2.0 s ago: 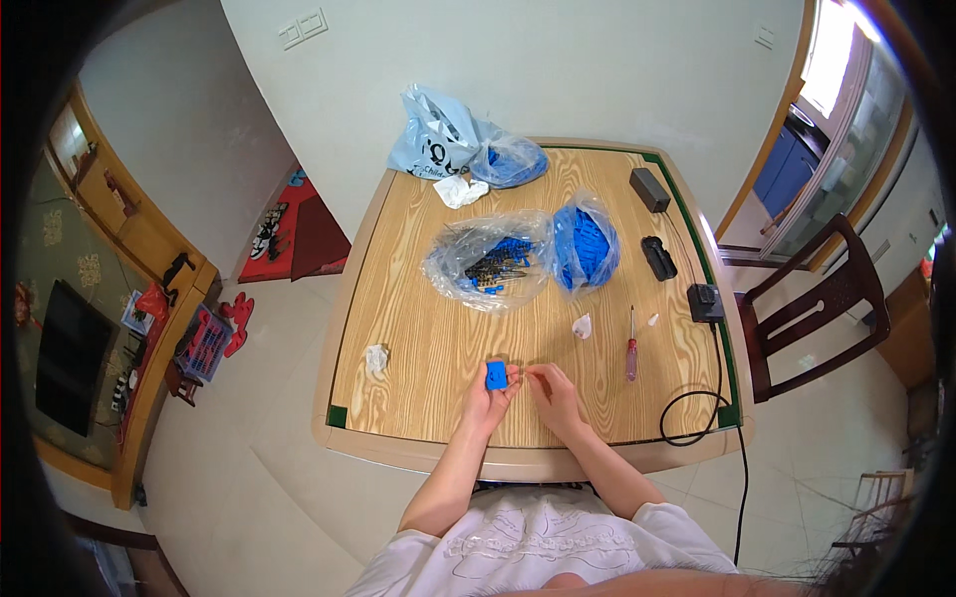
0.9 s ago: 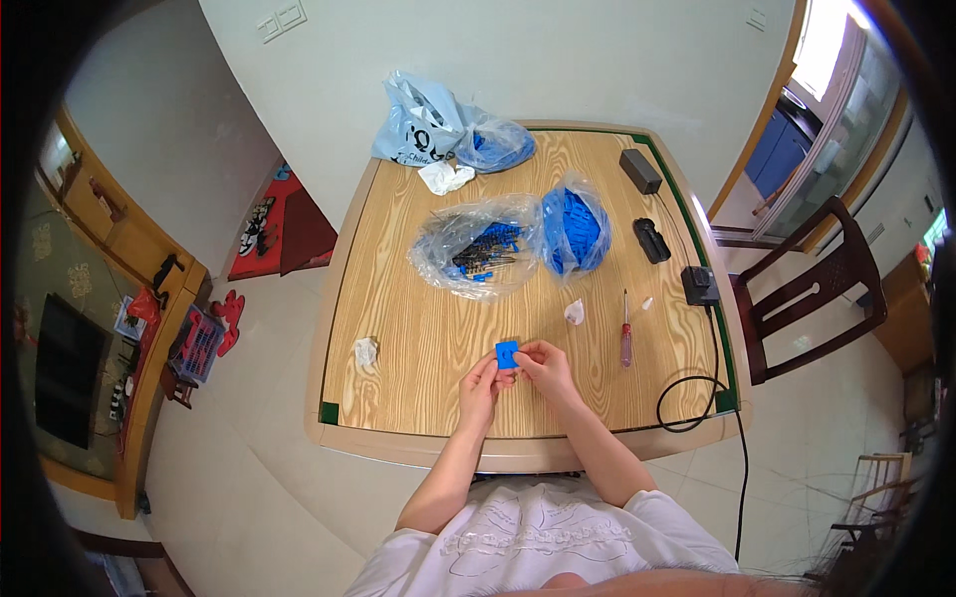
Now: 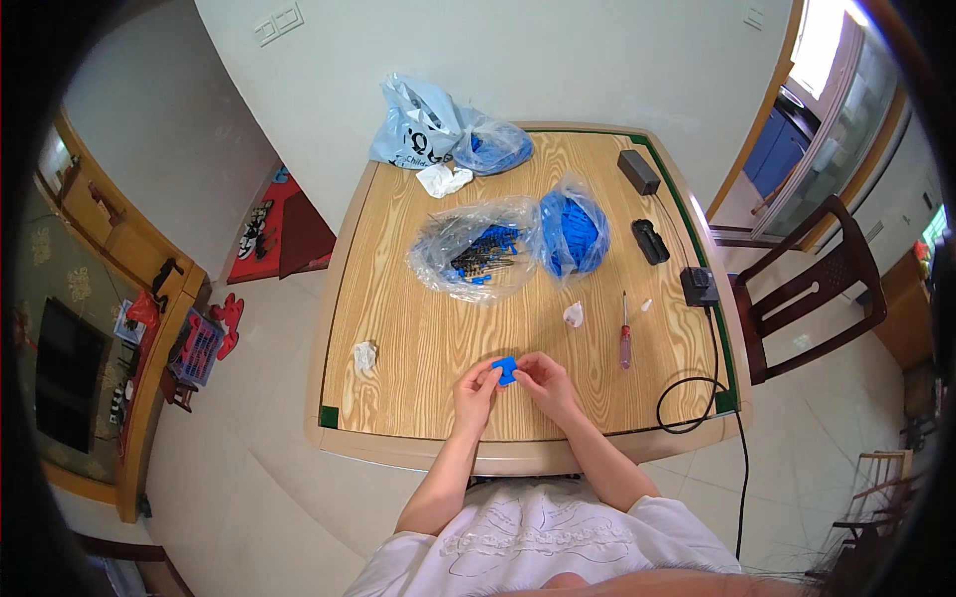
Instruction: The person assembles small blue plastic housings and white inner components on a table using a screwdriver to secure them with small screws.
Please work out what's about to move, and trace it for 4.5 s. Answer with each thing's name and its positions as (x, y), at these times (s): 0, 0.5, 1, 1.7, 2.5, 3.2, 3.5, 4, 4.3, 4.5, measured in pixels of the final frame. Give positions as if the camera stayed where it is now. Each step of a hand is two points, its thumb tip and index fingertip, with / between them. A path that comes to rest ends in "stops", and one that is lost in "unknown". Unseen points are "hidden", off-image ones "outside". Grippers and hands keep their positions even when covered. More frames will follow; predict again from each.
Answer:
left hand: (498, 370)/(499, 358) (501, 373)/(501, 362) (499, 369)/(504, 361) (483, 363)/(499, 371) (500, 369)/(504, 379) stops
right hand: (516, 372)/(517, 364) (515, 371)/(516, 363) (519, 364)/(518, 365) (524, 356)/(523, 358) (522, 352)/(521, 356) (520, 350)/(520, 355) (521, 350)/(520, 356) (525, 353)/(524, 356) stops

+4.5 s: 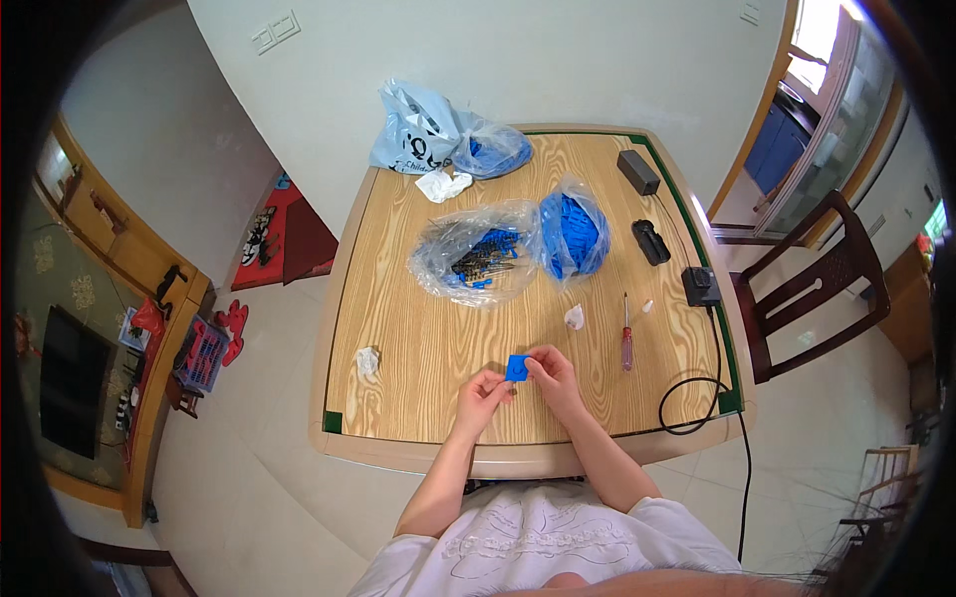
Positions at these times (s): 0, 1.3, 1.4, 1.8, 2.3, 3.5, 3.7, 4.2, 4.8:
right hand: (527, 360)/(526, 358) (518, 370)/(520, 359) (519, 371)/(521, 360) (518, 371)/(517, 362) (519, 372)/(517, 365) (516, 380)/(516, 371) (525, 367)/(516, 360) (522, 371)/(509, 361) (517, 370)/(508, 358)

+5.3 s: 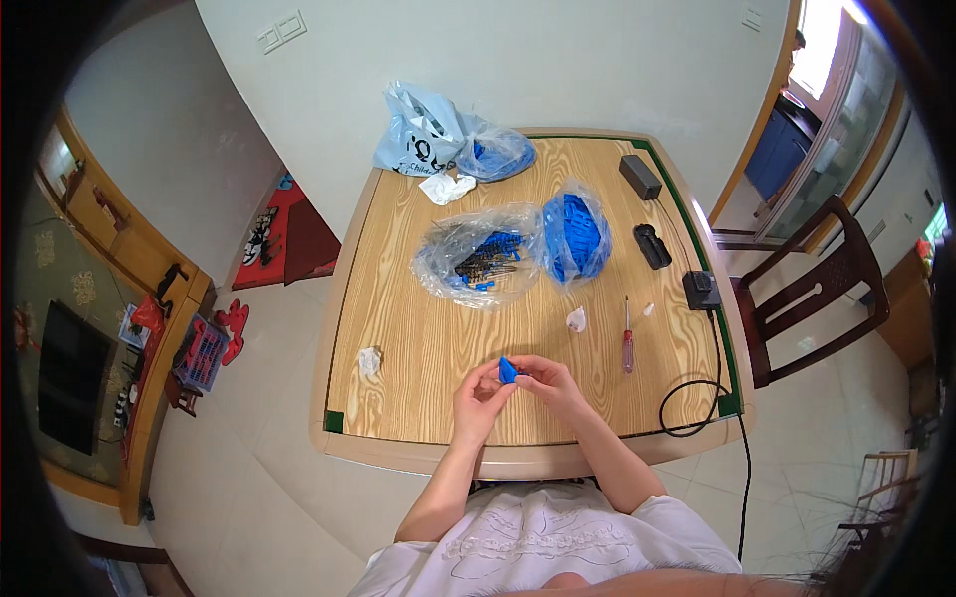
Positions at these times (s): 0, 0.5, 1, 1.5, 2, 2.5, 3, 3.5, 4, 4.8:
red-handled screwdriver: (627, 336) (627, 336) (627, 336) (627, 336) (627, 336) (627, 336) (627, 336) (627, 336) (647, 340) (545, 401)
left hand: (512, 386)/(500, 363) (511, 387)/(500, 360) (496, 377)/(504, 364) (498, 381)/(495, 355) (508, 390)/(496, 363) (506, 385)/(489, 366) (500, 383)/(486, 368) (517, 395)/(508, 383) (506, 390)/(493, 370) (501, 391)/(491, 371)
right hand: (517, 379)/(508, 361) (516, 380)/(510, 361) (513, 383)/(515, 368) (519, 377)/(515, 366) (521, 382)/(514, 376) (516, 379)/(514, 372) (517, 381)/(518, 374) (520, 378)/(533, 374) (640, 351)/(651, 332) (555, 413)/(558, 402)

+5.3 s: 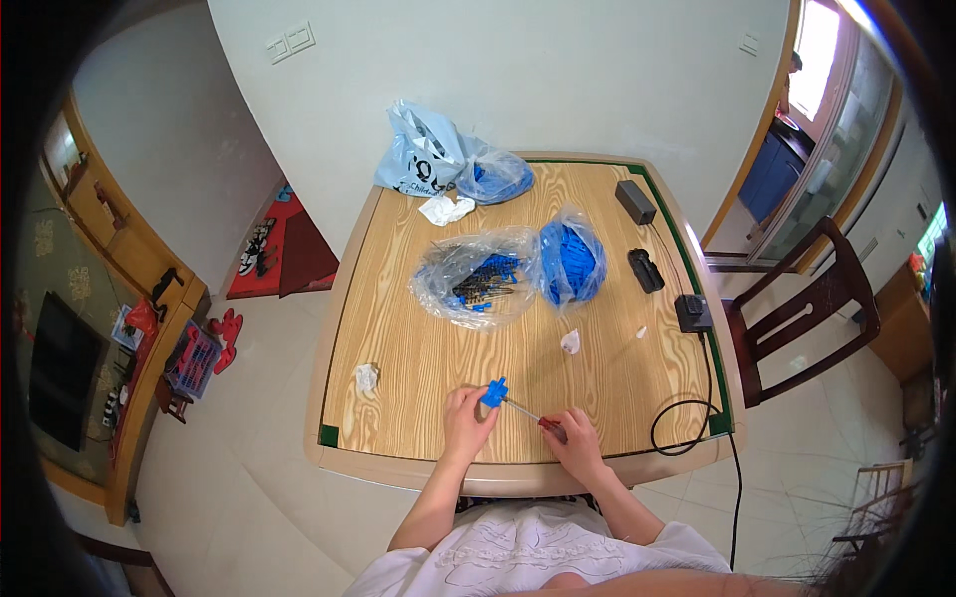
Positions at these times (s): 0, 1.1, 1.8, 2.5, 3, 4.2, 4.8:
right hand: (547, 432)/(552, 421) (548, 423)/(556, 407) (550, 422)/(557, 406) (549, 423)/(556, 409) (550, 424)/(555, 411) (553, 422)/(557, 402) (548, 422)/(549, 409)

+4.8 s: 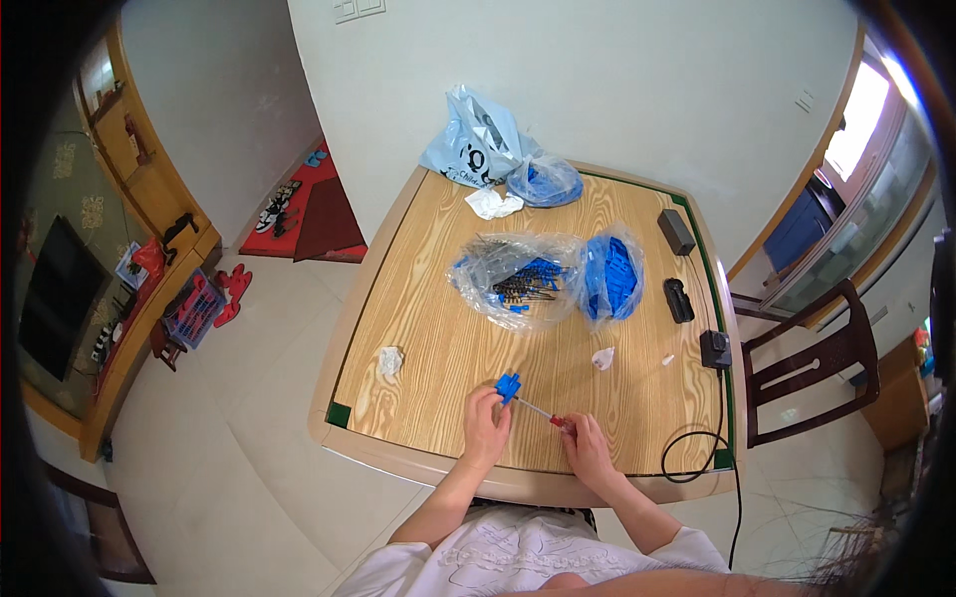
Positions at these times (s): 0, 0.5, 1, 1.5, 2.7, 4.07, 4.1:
blue plastic housing: (508, 387) (508, 388) (509, 387) (510, 386) (528, 396) (535, 403) (535, 403)
red-handled screwdriver: (551, 418) (551, 415) (555, 409) (555, 410) (640, 387) stops
left hand: (505, 406)/(498, 397) (508, 404)/(498, 392) (508, 405)/(501, 394) (506, 404)/(500, 400) (526, 408)/(523, 385) (531, 414)/(532, 393) (531, 414)/(532, 393)
right hand: (566, 433)/(569, 420) (564, 429)/(566, 418) (568, 421)/(570, 407) (563, 417)/(557, 410) (600, 416)/(608, 395) (552, 413)/(558, 389) (552, 413)/(557, 390)

